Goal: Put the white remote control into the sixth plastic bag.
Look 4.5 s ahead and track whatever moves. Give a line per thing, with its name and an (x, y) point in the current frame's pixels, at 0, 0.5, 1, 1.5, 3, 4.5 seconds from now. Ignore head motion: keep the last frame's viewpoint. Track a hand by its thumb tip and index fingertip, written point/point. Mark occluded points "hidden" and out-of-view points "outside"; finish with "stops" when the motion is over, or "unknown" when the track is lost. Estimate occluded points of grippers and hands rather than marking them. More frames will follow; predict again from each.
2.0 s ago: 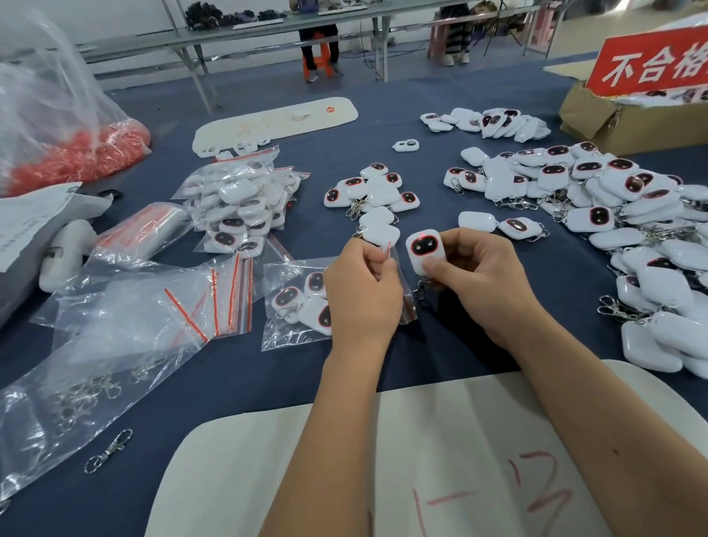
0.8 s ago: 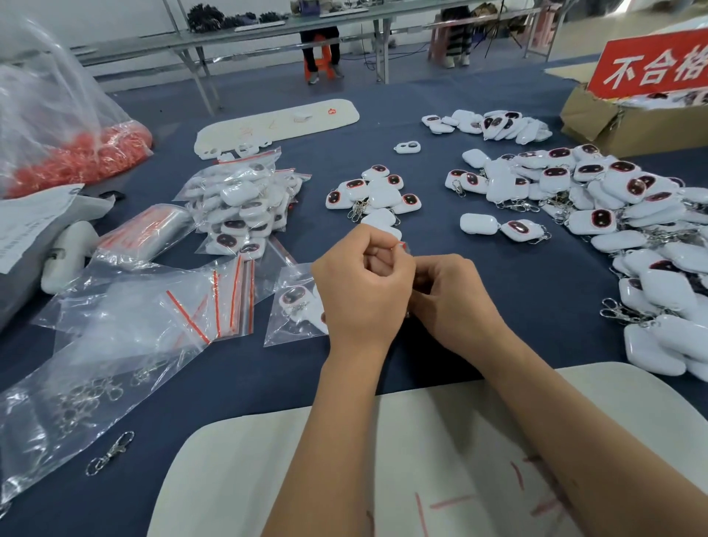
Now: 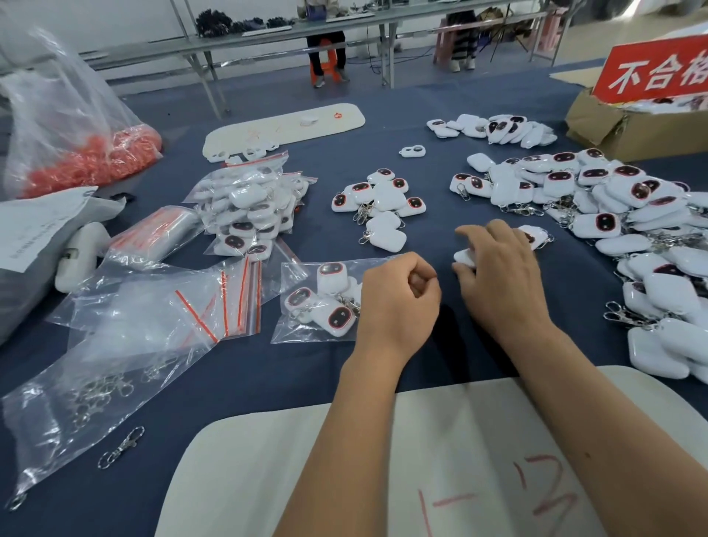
clear zip bag with red seal holding remotes: (332, 299) (325, 302) (321, 302) (321, 302) (318, 303) (308, 304)
white remote control with keychain: (469, 258) (433, 270) (422, 270) (425, 267) (426, 260) hidden
left hand: (426, 282)/(435, 285) (418, 255)/(419, 264) (413, 258)/(416, 261) (417, 263)/(418, 259) (395, 264)/(396, 265) (385, 249)/(389, 243)
right hand: (459, 264)/(465, 232) (437, 245)/(415, 245) (432, 253)/(417, 257) (433, 258)/(421, 261) (428, 265)/(431, 249) (396, 279)/(391, 279)

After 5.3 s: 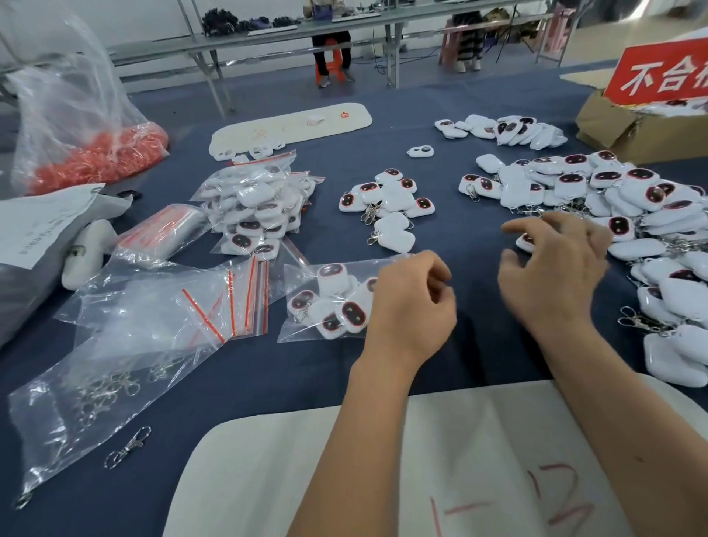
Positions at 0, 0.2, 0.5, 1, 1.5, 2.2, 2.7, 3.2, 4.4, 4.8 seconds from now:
clear zip bag with red seal holding remotes: (341, 298) (343, 299) (329, 300) (325, 304) (326, 303) (326, 303) (326, 303) (325, 304) (312, 306) (320, 303)
white remote control with keychain: (530, 241) (508, 242) (461, 260) (437, 263) (425, 266) (438, 258) (440, 264) (439, 260) (415, 268) hidden
left hand: (439, 289)/(447, 283) (446, 293)/(453, 286) (417, 277)/(425, 267) (429, 253)/(434, 259) (415, 257)/(424, 272) (425, 255)/(430, 245) (421, 269)/(429, 252) (408, 260)/(415, 245) (383, 258)/(383, 278) (408, 253)/(405, 271)
right hand: (513, 256)/(508, 231) (503, 265)/(488, 241) (478, 239)/(465, 245) (450, 241)/(441, 256) (444, 253)/(434, 257) (444, 257)/(442, 253) (444, 259)/(444, 257) (434, 266)/(431, 252) (422, 275)/(418, 266) (424, 265)/(412, 259)

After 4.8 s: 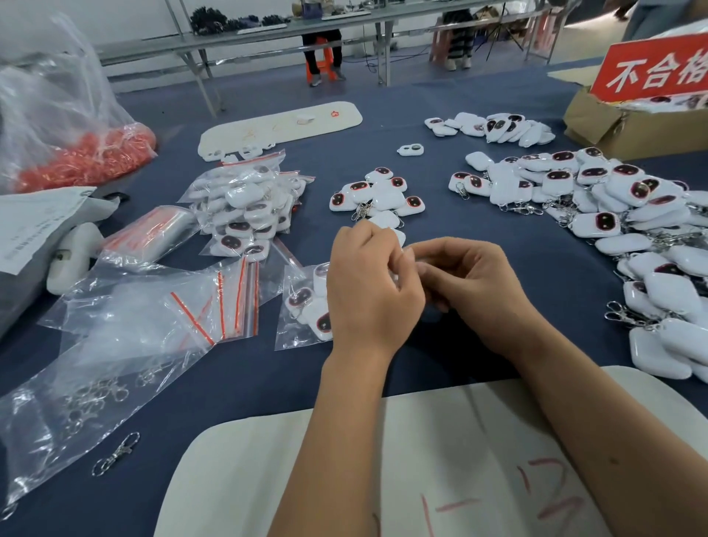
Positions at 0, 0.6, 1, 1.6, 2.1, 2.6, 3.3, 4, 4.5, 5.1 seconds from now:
clear zip bag with red seal holding remotes: (310, 303) (311, 303) (314, 305) (313, 307) (350, 294) (317, 299) (337, 295) (331, 310) (320, 313) (320, 313)
white remote control with keychain: (503, 192) (503, 192) (503, 192) (503, 192) (503, 192) (503, 192) (503, 192) (488, 204) (447, 258) (433, 270)
left hand: (397, 252)/(394, 270) (384, 245)/(381, 268) (379, 238)/(377, 264) (352, 235)/(352, 260) (351, 238)/(349, 263) (371, 241)/(363, 264) (421, 238)/(411, 243) (430, 248)/(423, 268) (412, 255)/(422, 250) (417, 260)/(410, 245)
right hand: (414, 264)/(401, 258) (396, 294)/(389, 307) (401, 286)/(396, 266) (398, 291)/(378, 272) (384, 298)/(385, 301) (391, 276)/(379, 280) (402, 280)/(399, 297) (501, 215)/(491, 199) (447, 239)/(437, 244) (434, 257)/(443, 267)

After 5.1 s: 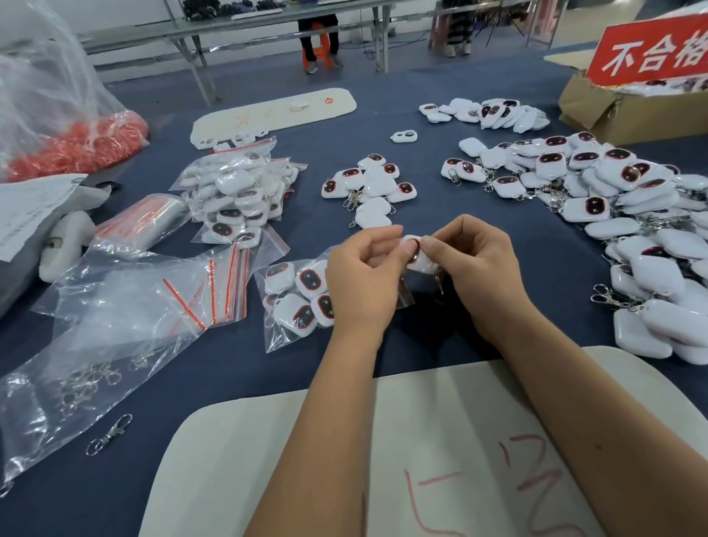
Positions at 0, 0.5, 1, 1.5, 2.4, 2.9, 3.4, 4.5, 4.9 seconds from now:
clear zip bag with red seal holding remotes: (310, 299) (310, 299) (310, 299) (310, 299) (310, 299) (300, 297) (296, 297) (307, 290) (302, 292)
white remote control with keychain: (420, 255) (417, 259) (410, 256) (416, 259) (411, 245) (420, 228) (401, 255) hidden hidden
left hand: (406, 245)/(399, 231) (402, 240)/(406, 241) (400, 241)/(402, 240) (407, 241)/(407, 241) (399, 236)/(398, 235) (384, 254)/(357, 248) (370, 241)/(374, 252) (393, 227)/(396, 240) (366, 222)/(370, 232)
right hand: (423, 242)/(432, 252) (423, 245)/(411, 248) (420, 246)/(408, 244) (421, 248)/(413, 251) (411, 257)/(409, 243) (426, 234)/(417, 225) (413, 253)/(398, 248) (398, 260)/(390, 266) (397, 262)/(384, 249)

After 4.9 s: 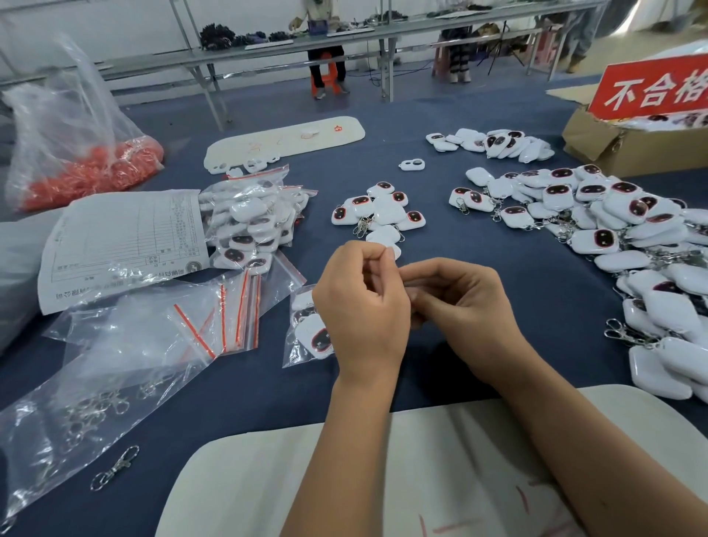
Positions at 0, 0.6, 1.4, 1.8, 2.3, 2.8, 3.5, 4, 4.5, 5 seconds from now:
clear zip bag with red seal holding remotes: (315, 324) (317, 321) (346, 315) (325, 321) (323, 321) stops
white remote control with keychain: (559, 196) (559, 196) (559, 196) (552, 210) (544, 213) (442, 244) (422, 274) (425, 279) (428, 282) (425, 275)
left hand: (379, 254)/(383, 264) (393, 257)/(396, 266) (448, 283)/(438, 292) (411, 284)/(408, 290) (412, 287)/(414, 292) (412, 260)/(415, 267) (411, 263)/(416, 280) (410, 268)/(420, 270) (418, 270)/(417, 266) (412, 267)/(409, 263)
right hand: (408, 293)/(396, 280) (404, 315)/(397, 325) (511, 237)/(535, 222) (527, 241)/(542, 235) (525, 245)/(533, 233) (435, 263)/(439, 271) (435, 263)/(431, 262) (431, 265)/(421, 268) (432, 266)/(429, 273) (418, 281)/(416, 265)

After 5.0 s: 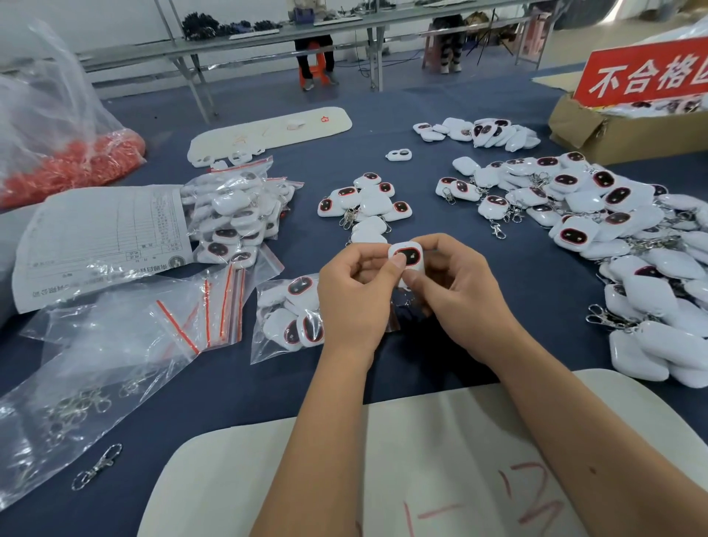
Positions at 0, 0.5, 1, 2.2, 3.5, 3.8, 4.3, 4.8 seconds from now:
clear zip bag with red seal holding remotes: (300, 316) (295, 315) (291, 317) (356, 300) (376, 299) (374, 299) (323, 318) (316, 316)
white remote control with keychain: (574, 233) (574, 233) (574, 233) (574, 233) (574, 233) (574, 233) (574, 233) (511, 243)
left hand: (397, 256)/(394, 253) (395, 264)/(362, 264) (353, 266)/(360, 277) (337, 237)/(350, 248) (379, 256)/(369, 282) (361, 256)/(370, 263) (370, 243)/(358, 225) (394, 267)/(387, 293)
right hand: (404, 271)/(401, 255) (413, 265)/(411, 251) (412, 259)/(407, 254) (398, 244)/(381, 276) (402, 255)/(402, 267) (401, 256)/(401, 257) (400, 271)/(405, 288) (496, 260)/(507, 232)

